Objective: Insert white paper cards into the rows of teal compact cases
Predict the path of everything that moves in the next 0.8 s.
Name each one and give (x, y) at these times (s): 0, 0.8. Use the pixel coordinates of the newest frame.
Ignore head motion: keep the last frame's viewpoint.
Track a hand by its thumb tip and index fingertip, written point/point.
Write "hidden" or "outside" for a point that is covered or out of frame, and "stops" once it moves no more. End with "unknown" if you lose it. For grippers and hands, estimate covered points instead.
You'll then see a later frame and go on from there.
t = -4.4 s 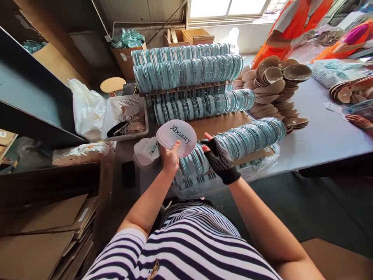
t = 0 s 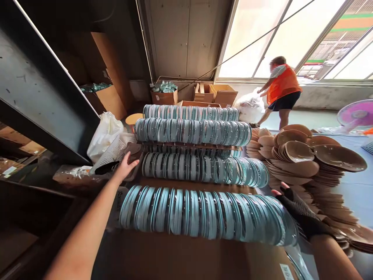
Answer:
left hand: (137, 158)/(131, 151) (169, 146)/(170, 147)
right hand: (272, 187)/(273, 179) (187, 144)/(185, 143)

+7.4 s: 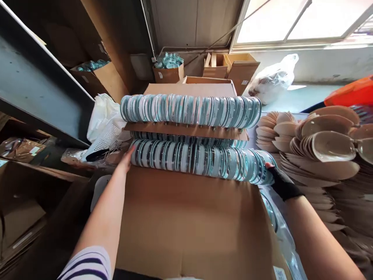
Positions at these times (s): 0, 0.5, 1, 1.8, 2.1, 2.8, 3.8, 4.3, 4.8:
row of teal compact cases: (199, 159) (188, 228) (189, 268) (174, 266) stops
left hand: (134, 145)/(137, 145) (73, 213)/(93, 205) (89, 230)/(101, 210) (98, 220)/(107, 201) (100, 216)/(110, 199) (98, 217)/(106, 200) (108, 229)/(117, 217) (125, 241)/(133, 222) (126, 238)/(135, 220)

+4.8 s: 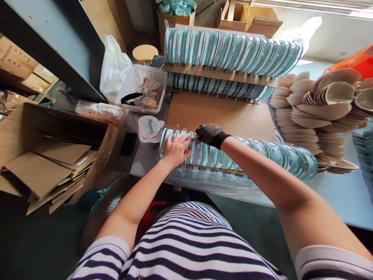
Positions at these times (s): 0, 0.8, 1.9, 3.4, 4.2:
left hand: (191, 149)/(194, 140) (194, 150)/(197, 139) (207, 154)/(210, 141) (236, 161)/(239, 145) (234, 162)/(238, 145)
right hand: (198, 136)/(198, 137) (200, 162)/(197, 160) unknown

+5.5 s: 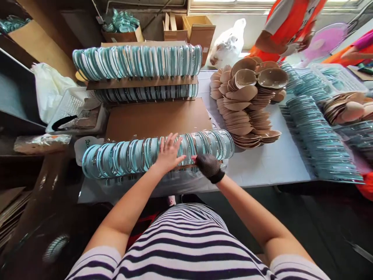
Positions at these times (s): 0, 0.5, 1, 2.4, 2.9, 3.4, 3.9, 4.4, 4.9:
left hand: (184, 154)/(182, 137) (195, 151)/(194, 137) (195, 151)/(194, 137) (207, 152)/(206, 136) (206, 152)/(207, 137) (222, 152)/(220, 133) (223, 151)/(220, 134) (223, 151)/(220, 135) (197, 157)/(198, 144)
right hand: (194, 157)/(192, 155) (195, 136)/(193, 132) (194, 137)/(188, 132) (205, 134)/(202, 130) (210, 165)/(208, 164) (216, 131)/(218, 130) (222, 135)/(221, 136) (222, 163)/(219, 165) (202, 166)/(199, 165)

